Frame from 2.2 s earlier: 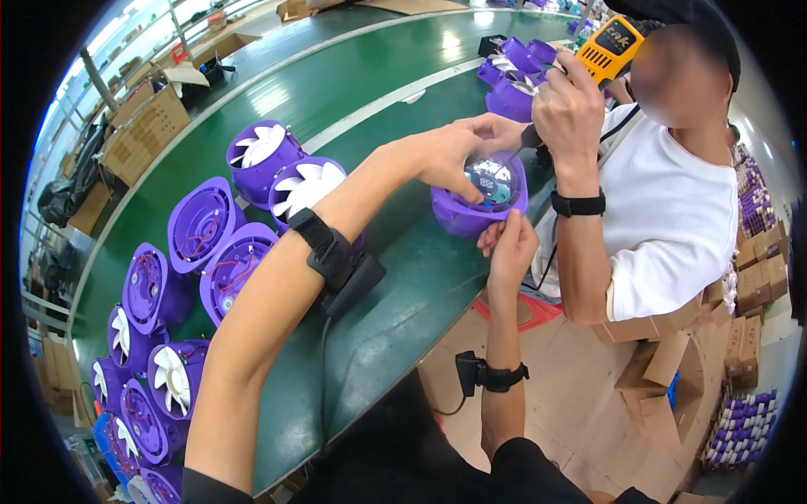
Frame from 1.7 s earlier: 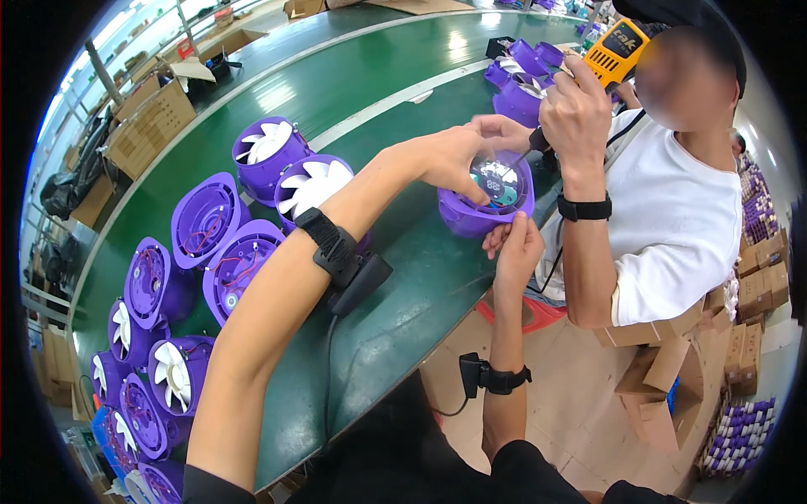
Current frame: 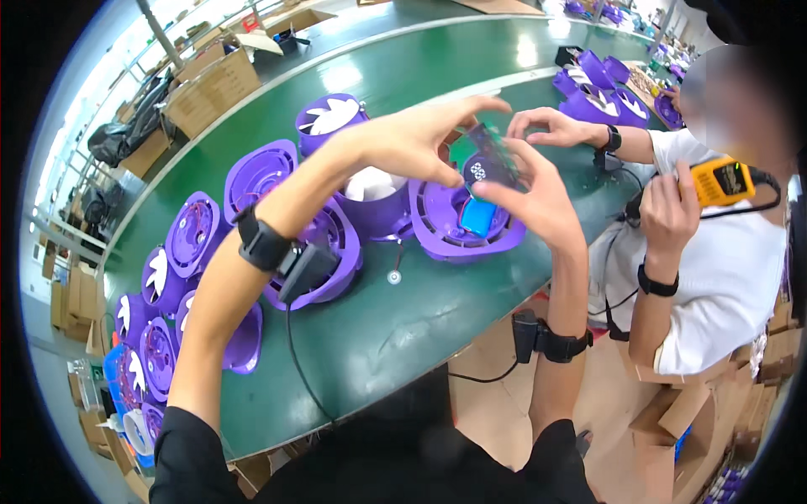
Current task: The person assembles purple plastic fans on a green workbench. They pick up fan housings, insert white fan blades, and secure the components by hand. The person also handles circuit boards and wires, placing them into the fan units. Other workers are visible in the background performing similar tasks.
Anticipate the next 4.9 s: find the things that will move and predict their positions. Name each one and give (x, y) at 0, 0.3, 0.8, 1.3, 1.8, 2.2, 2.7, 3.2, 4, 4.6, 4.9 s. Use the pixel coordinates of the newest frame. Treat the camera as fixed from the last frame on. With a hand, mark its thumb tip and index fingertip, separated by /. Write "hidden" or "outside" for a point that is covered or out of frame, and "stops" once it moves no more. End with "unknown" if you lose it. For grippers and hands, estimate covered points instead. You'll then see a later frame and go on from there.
purple fan housing with white blades: (464, 219) (464, 219) (464, 219) (464, 219) (471, 217) (444, 188) (472, 134) (459, 130) stops
green circuit board with display: (483, 163) (493, 164) (487, 173) (505, 154) (477, 160) (453, 165) hidden hidden hidden hidden hidden
blue battery pack: (478, 215) (482, 221) (486, 221) (493, 205) (406, 241) (374, 325) (354, 378) (324, 412) (579, 451) (653, 451) hidden
left hand: (454, 177)/(490, 124) (484, 203)/(472, 224) (478, 209)/(467, 224) (485, 208)/(476, 224) (416, 123)/(443, 162) (349, 426)/(359, 430) (333, 366)/(348, 385) (285, 370)/(292, 387) (385, 450)/(396, 441) (482, 411)/(473, 408) (542, 426)/(524, 417)
right hand: (484, 182)/(493, 153) (491, 148)/(488, 151) (480, 134)/(491, 156) (502, 116)/(501, 136) (454, 194)/(452, 168) (458, 214)/(452, 167) (508, 145)/(503, 148) (314, 435)/(304, 374) (584, 446)/(581, 445) (657, 450)/(651, 448) (661, 445)/(657, 442)

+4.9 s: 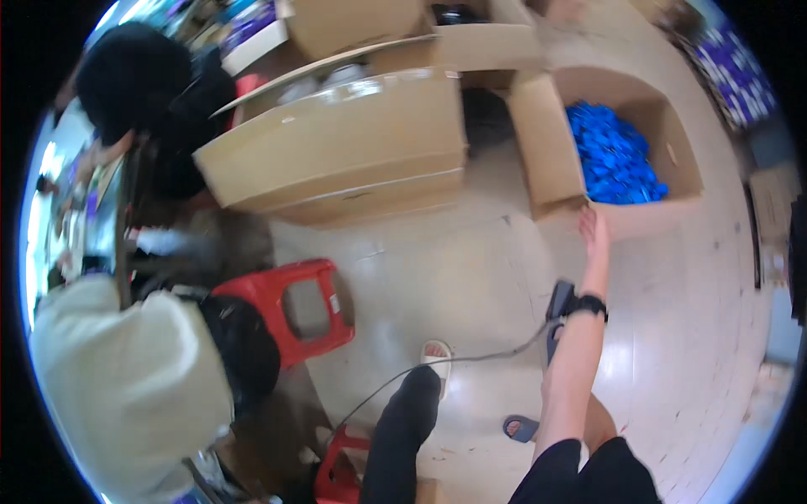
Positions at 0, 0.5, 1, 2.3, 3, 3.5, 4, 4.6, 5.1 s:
purple fan housing with red wires: outside outside outside (177, 492) (161, 478) stops
right hand: (593, 206)/(586, 205) (274, 440)/(279, 439) (184, 480)/(191, 482) (170, 489)/(158, 475) outside outside outside outside outside

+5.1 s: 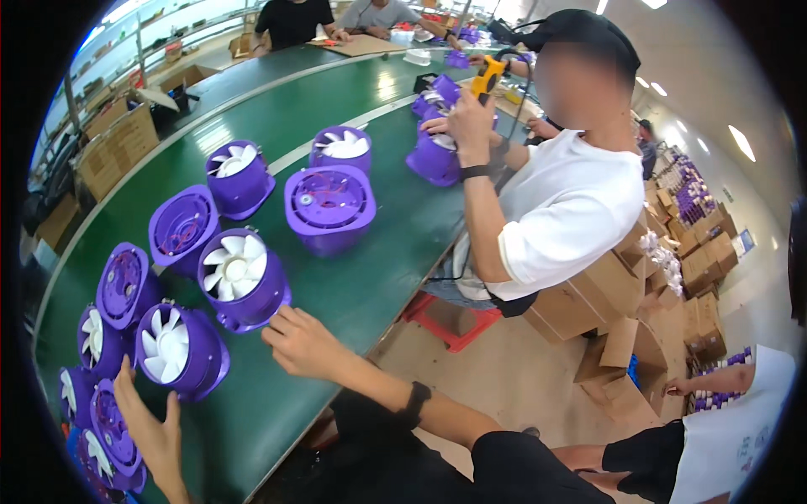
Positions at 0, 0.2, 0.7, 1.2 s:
left hand: (162, 398)/(127, 360) (260, 439)/(249, 442) (320, 446)/(300, 456) (257, 403)/(262, 422)
right hand: (278, 347)/(274, 340) (279, 342)/(276, 339) (393, 369)/(387, 362) (377, 389)/(373, 392)

